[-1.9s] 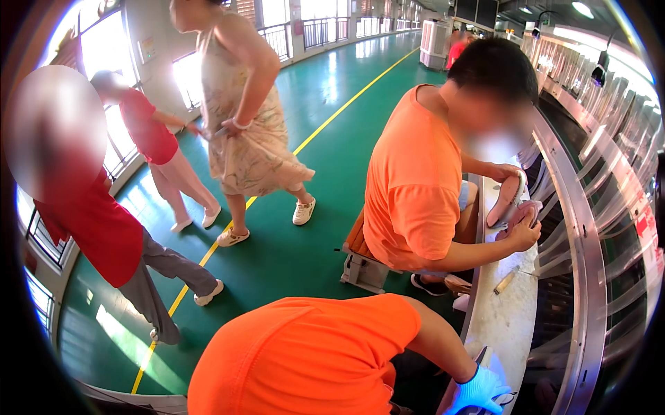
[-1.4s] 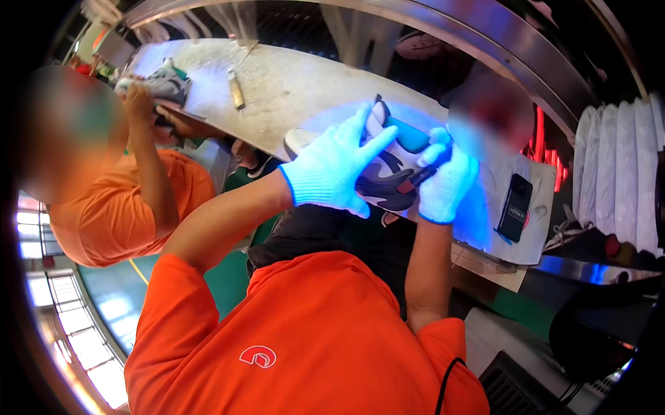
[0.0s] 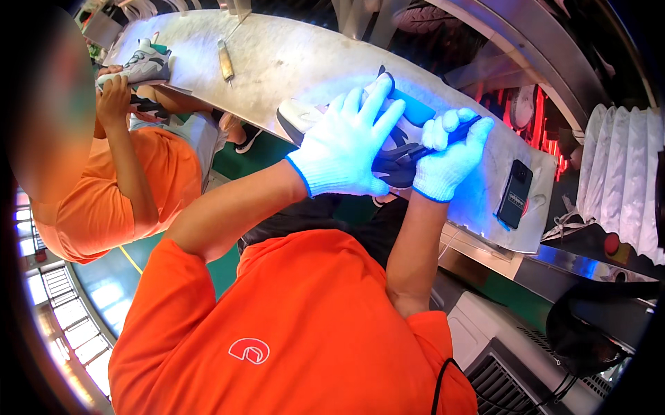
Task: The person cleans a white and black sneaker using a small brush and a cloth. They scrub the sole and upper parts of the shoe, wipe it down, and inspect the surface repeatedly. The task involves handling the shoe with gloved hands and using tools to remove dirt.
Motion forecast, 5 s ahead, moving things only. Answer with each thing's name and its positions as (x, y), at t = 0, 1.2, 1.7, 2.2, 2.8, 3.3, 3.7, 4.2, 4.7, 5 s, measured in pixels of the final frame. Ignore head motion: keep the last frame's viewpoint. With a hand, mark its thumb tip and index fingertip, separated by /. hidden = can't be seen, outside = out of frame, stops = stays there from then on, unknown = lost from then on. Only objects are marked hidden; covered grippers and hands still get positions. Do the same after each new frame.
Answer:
white and black sneaker: (387, 143) (370, 149) (363, 143) (373, 143) (376, 141) (379, 141) (368, 155) (367, 158) (371, 144) (380, 135)
black-handled scraper tool: (442, 140) (429, 158) (425, 163) (421, 166) (435, 180) (413, 187) (403, 196) (397, 193) (401, 189) (419, 196)
left hand: (384, 181)/(399, 101) (363, 196)/(383, 124) (316, 170)/(328, 106) (345, 168)/(345, 100) (362, 172)/(360, 97) (365, 174)/(364, 93) (355, 186)/(360, 106) (354, 186)/(351, 110) (363, 180)/(360, 102) (366, 165)/(364, 91)
right hand: (492, 124)/(464, 117) (382, 178)/(415, 142) (386, 176)/(417, 141) (380, 181)/(415, 139) (417, 159)/(432, 142) (446, 148)/(432, 155) (432, 163)/(420, 163) (441, 181)/(426, 177) (447, 170)/(431, 168) (464, 166)/(446, 171)

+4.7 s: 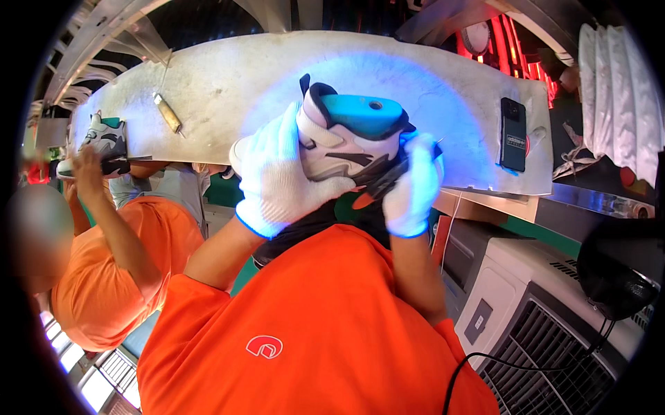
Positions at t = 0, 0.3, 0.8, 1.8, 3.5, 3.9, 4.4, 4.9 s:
white and black sneaker: (341, 140) (345, 129) (337, 158) (321, 184) (318, 139) (336, 158) (327, 132) (332, 89)
black-handled scraper tool: (389, 178) (411, 173) (389, 187) (389, 132) (420, 106) stops
left hand: (345, 182)/(311, 103) (343, 166)/(310, 88) (340, 193)/(306, 129) (298, 197)/(294, 181) (240, 128)/(241, 107) (291, 148)/(258, 89) (261, 110)/(260, 94) (300, 98)/(281, 76)
right hand: (432, 137)/(414, 139) (450, 124)/(433, 135) (403, 124)/(395, 135) (362, 138)/(361, 144) (382, 171)/(405, 108) (375, 177)/(377, 137) (363, 166)/(386, 115) (417, 120)/(431, 112)

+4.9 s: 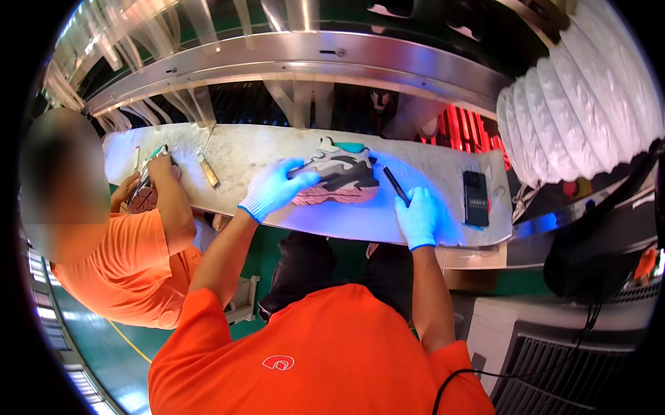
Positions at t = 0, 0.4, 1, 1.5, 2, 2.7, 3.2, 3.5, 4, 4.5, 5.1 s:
white and black sneaker: (335, 174) (341, 173) (342, 173) (336, 202) outside hidden hidden hidden hidden hidden hidden
black-handled scraper tool: (398, 188) (382, 208) (391, 210) (413, 210) stops
white and black sneaker: hidden hidden hidden hidden hidden (277, 96) (264, 102) (275, 139) (326, 209) stops
left hand: (313, 178)/(299, 162) (323, 195)/(318, 152) (325, 198)/(318, 158) (316, 225)/(313, 185) (296, 206)/(286, 192) (293, 119)/(289, 112) (293, 92)/(301, 88) (274, 168)/(270, 162) (297, 225)/(285, 194) (297, 239)/(272, 193) (318, 262)/(316, 249)
right hand: (398, 200)/(410, 193) (383, 217)/(384, 212) (391, 218)/(396, 215) (362, 209)/(359, 187) outside (347, 197)/(357, 178) (353, 212)/(360, 195) (363, 199)/(366, 186) (353, 187)/(349, 177) (357, 189)/(355, 182) (360, 189)/(356, 182)

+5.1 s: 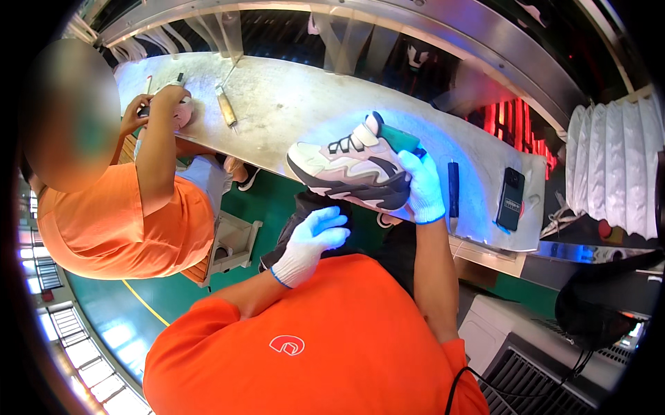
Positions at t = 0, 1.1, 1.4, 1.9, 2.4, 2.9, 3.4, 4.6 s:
white and black sneaker: (353, 168) (278, 205) (297, 197) (373, 145) hidden hidden hidden hidden
white and black sneaker: hidden (294, 19) (294, 19) (294, 19) (294, 19) (293, 33) (294, 46) (339, 163)
left hand: (338, 227)/(337, 210) (299, 202)/(289, 172) (304, 220)/(296, 192) (348, 184)/(372, 132) (401, 187)/(398, 146) (339, 49)/(333, 44) (288, 62)/(289, 61) (293, 200)/(302, 162)
right hand: (402, 155)/(398, 145) (291, 271)/(299, 218) (303, 246)/(324, 193) (341, 202)/(369, 170) unknown

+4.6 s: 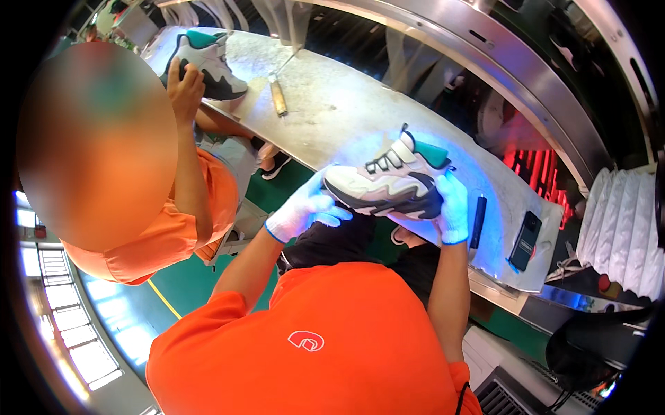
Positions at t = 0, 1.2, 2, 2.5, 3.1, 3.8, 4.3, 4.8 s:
white and black sneaker: (393, 182) (411, 187) (397, 200) (420, 202) (447, 224) (538, 219) hidden hidden
left hand: (330, 204)/(341, 168) (346, 173)/(340, 149) (384, 190)/(364, 140) (364, 182)/(347, 135) (400, 182)/(427, 189) (481, 190)/(478, 125) (416, 203)/(419, 175) (406, 191)/(406, 167)
right hand: (437, 177)/(435, 177) (432, 193)/(429, 188) (405, 241)/(425, 220) (401, 238)/(425, 214) (396, 256)/(455, 202) (469, 232)/(511, 214) unknown

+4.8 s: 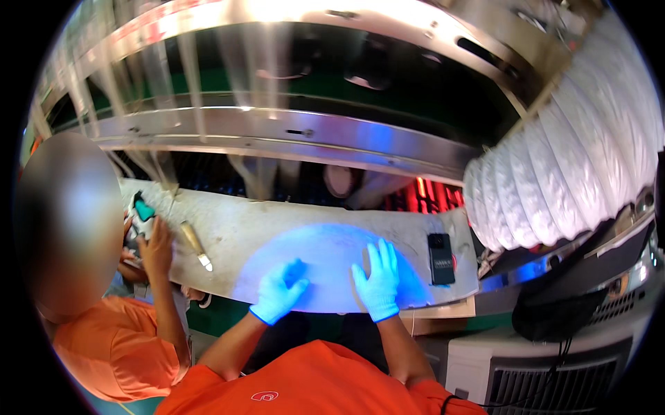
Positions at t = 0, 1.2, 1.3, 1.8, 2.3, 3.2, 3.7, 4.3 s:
white sneaker upper on teal last: hidden (262, 219) (252, 256) (291, 279) (298, 285) (290, 287) (289, 278) (326, 269)
black and pink shoe sole: hidden hidden hidden hidden (347, 76) (341, 272) (337, 269) (366, 322)
left hand: (306, 282)/(298, 262) (258, 229)/(276, 225) (261, 280)/(268, 261) (292, 317)/(295, 310) (294, 322)/(299, 311) (272, 364)/(267, 355) (290, 319)/(295, 310) (342, 316)/(335, 286)
right hand: (360, 263)/(372, 246) (377, 259)/(382, 251) (367, 256)/(372, 247) (381, 141)/(395, 115) (342, 106)/(342, 97) (382, 363)/(391, 355) (346, 318)/(350, 295) (382, 334)/(390, 314)

